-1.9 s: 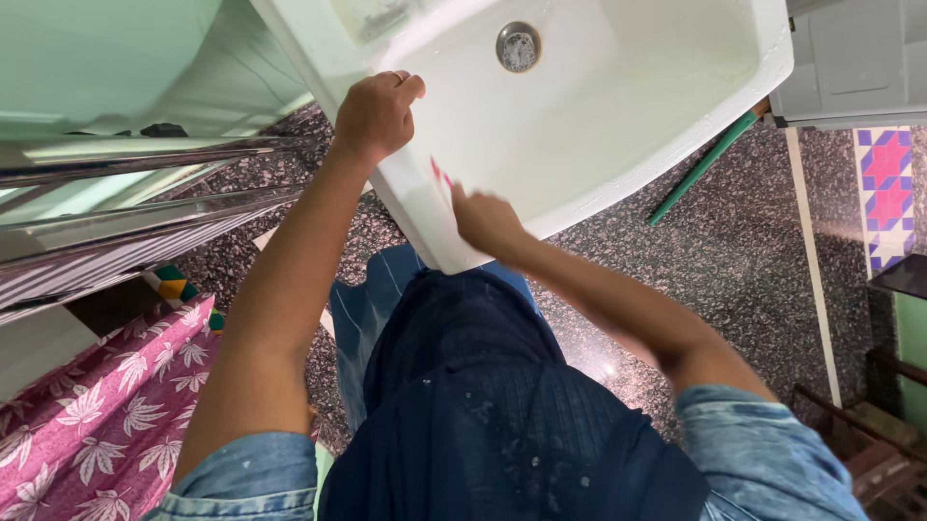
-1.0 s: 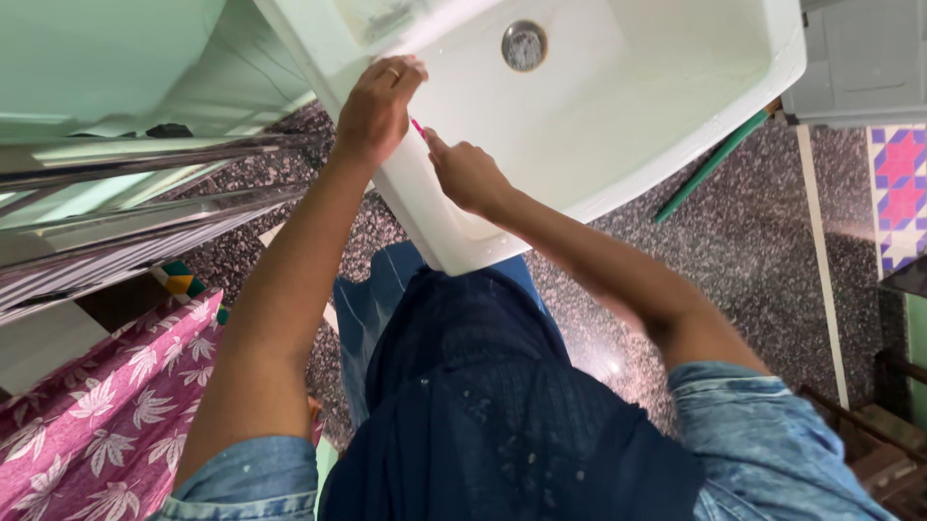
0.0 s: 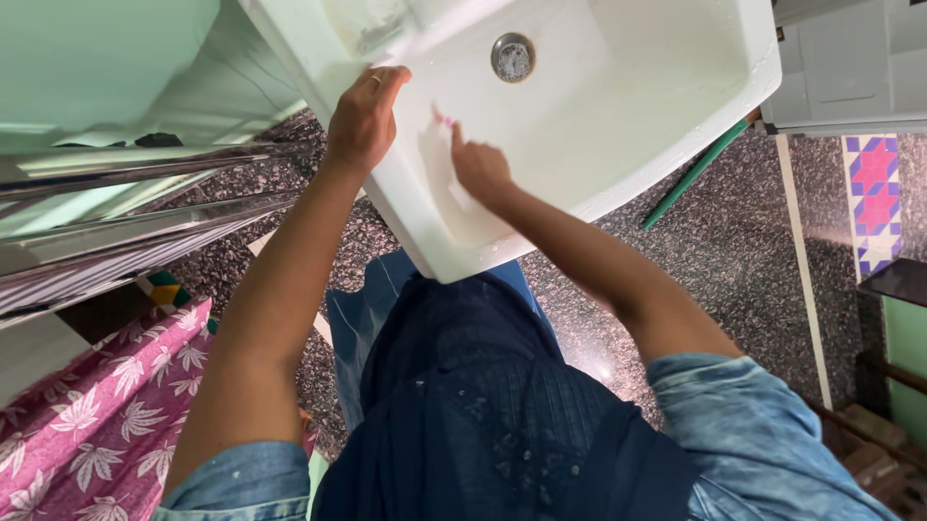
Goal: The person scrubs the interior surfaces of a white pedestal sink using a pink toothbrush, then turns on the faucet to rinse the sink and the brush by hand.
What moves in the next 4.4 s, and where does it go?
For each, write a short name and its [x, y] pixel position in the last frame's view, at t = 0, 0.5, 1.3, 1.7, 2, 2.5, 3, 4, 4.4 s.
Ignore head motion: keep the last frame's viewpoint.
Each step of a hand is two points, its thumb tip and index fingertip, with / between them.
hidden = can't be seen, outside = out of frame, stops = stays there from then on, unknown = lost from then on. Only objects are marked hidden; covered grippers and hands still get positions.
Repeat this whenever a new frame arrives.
pink toothbrush: [448, 124] [474, 219] [467, 190] [467, 180] [468, 189] [501, 170] [495, 211] [659, 129] [598, 201]
left hand: [386, 89]/[403, 72] [381, 87]/[400, 68] [380, 80]/[399, 63] [380, 82]/[397, 64] [383, 84]/[401, 66] [383, 76]/[396, 60] [377, 78]/[394, 64] [403, 123]/[412, 125] [423, 216]/[433, 209]
right hand: [467, 154]/[461, 122] [501, 236]/[489, 218] [488, 212]/[483, 202] [481, 201]/[482, 198] [482, 209]/[482, 204] [516, 179]/[520, 180] [519, 225]/[497, 211] [674, 131]/[674, 142] [627, 216]/[597, 200]

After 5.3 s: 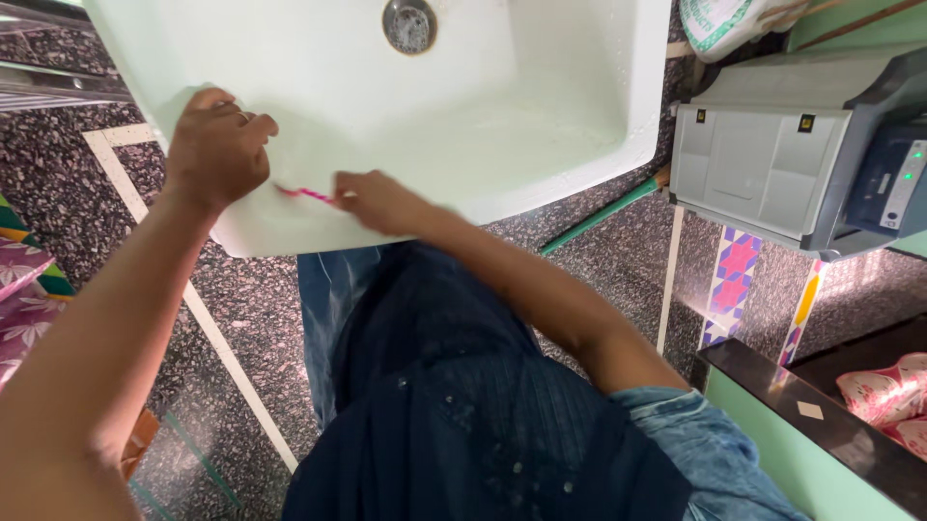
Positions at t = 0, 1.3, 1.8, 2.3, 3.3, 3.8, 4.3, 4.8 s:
pink toothbrush: [316, 195] [441, 117] [533, 59] [563, 13] [512, 52] [438, 86] [511, 24] outside
left hand: [254, 132]/[266, 138] [244, 133]/[261, 130] [245, 127]/[260, 128] [246, 127]/[263, 128] [245, 122]/[260, 124] stops
right hand: [356, 205]/[355, 201] [455, 118]/[473, 118] [543, 72]/[559, 85] [573, 41]/[580, 39] [530, 74]/[539, 79] [466, 103]/[467, 95] [511, 53]/[523, 62] [565, 29]/[572, 41]

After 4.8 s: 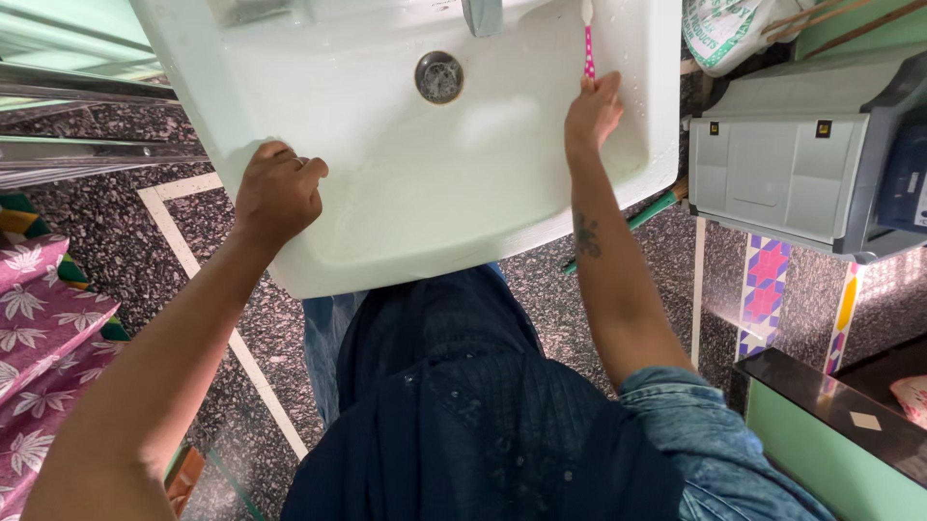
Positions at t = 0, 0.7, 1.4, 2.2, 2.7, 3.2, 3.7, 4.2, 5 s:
pink toothbrush: [588, 52] [613, 35] [645, 157] [633, 153] [575, 157] [538, 163] [567, 39] [583, 47] [604, 124]
left hand: [304, 174]/[319, 178] [313, 173]/[324, 174] [342, 192]/[343, 176] [611, 204]/[588, 179] [406, 231]/[381, 198] [370, 241]/[357, 225] [355, 251]/[352, 229] stops
right hand: [583, 81]/[590, 91] [630, 47]/[645, 46] [675, 155]/[684, 146] [660, 137]/[670, 126] [608, 160]/[613, 160] [572, 169]/[576, 168] [598, 52]/[597, 50] [615, 48]/[624, 48] [658, 119]/[620, 124]

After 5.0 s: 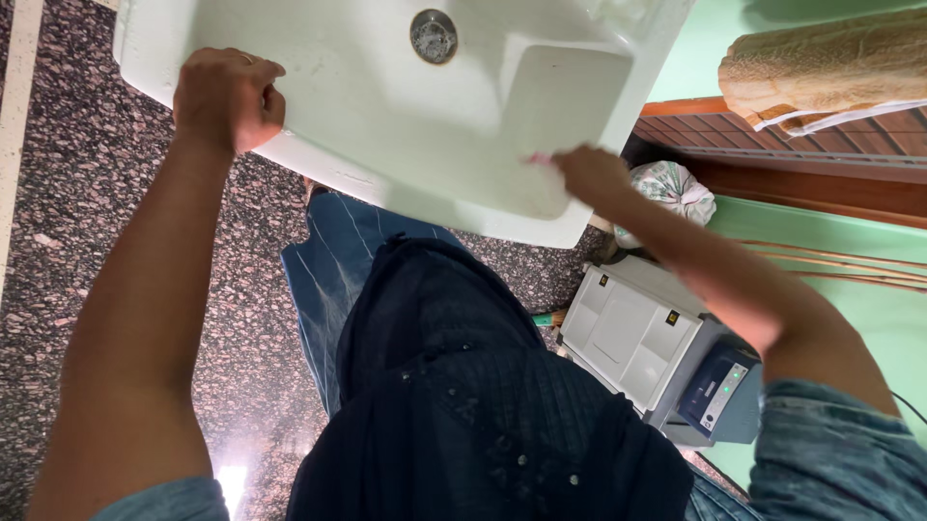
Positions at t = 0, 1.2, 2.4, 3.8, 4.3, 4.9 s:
pink toothbrush: [540, 159] [571, 74] [527, 75] [506, 102] [488, 145] [559, 94]
left hand: [262, 89]/[273, 79] [273, 102]/[276, 92] [275, 108]/[280, 96] [271, 101]/[279, 94] [269, 100]/[281, 86] [264, 98]/[274, 88]
right hand: [578, 178]/[550, 168] [595, 74]/[594, 76] [539, 95]/[542, 88] [504, 116]/[521, 107] [511, 150]/[515, 139] [566, 118]/[571, 115]

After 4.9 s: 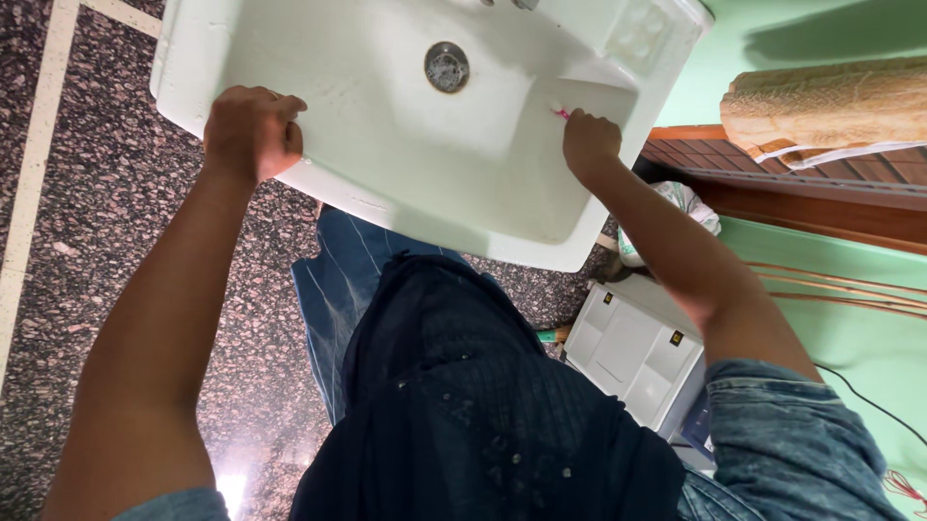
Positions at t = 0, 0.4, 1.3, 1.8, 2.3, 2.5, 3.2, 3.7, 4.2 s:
pink toothbrush: [565, 114] [565, 134] [541, 158] [436, 153] [460, 149] [373, 143] [408, 190] [371, 176] [328, 170]
left hand: [287, 121]/[297, 112] [284, 118]/[295, 111] [279, 118]/[289, 110] [288, 126]/[296, 115] [290, 130]/[297, 119] [288, 129]/[296, 118] [312, 178]/[323, 141] [303, 178]/[322, 144] [230, 100]/[246, 81]
right hand: [573, 137]/[577, 134] [572, 149]/[579, 148] [550, 177]/[553, 176] [458, 172]/[463, 167] [477, 161]/[480, 155] [398, 160]/[403, 153] [421, 211]/[416, 200] [384, 195]/[378, 177] [364, 180]/[365, 178]

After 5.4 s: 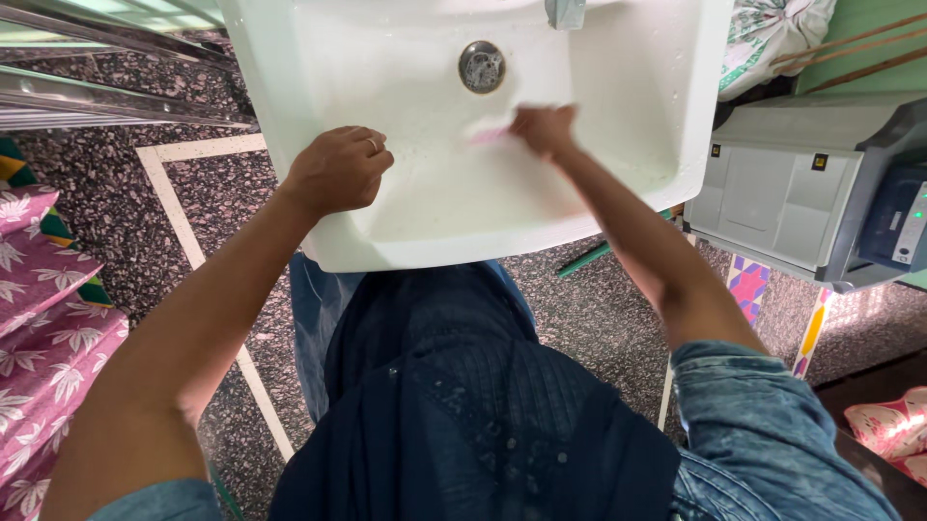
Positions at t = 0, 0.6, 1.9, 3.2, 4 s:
pink toothbrush: [492, 136] [476, 97] [586, 139] hidden [535, 166]
left hand: [373, 167]/[377, 164] [369, 164]/[373, 161] [430, 141]/[422, 142] [531, 156]/[536, 119] [502, 190]/[499, 183]
right hand: [508, 129]/[517, 130] [492, 107]/[495, 110] [614, 148]/[612, 148] [556, 169]/[554, 155] [537, 163]/[554, 161]

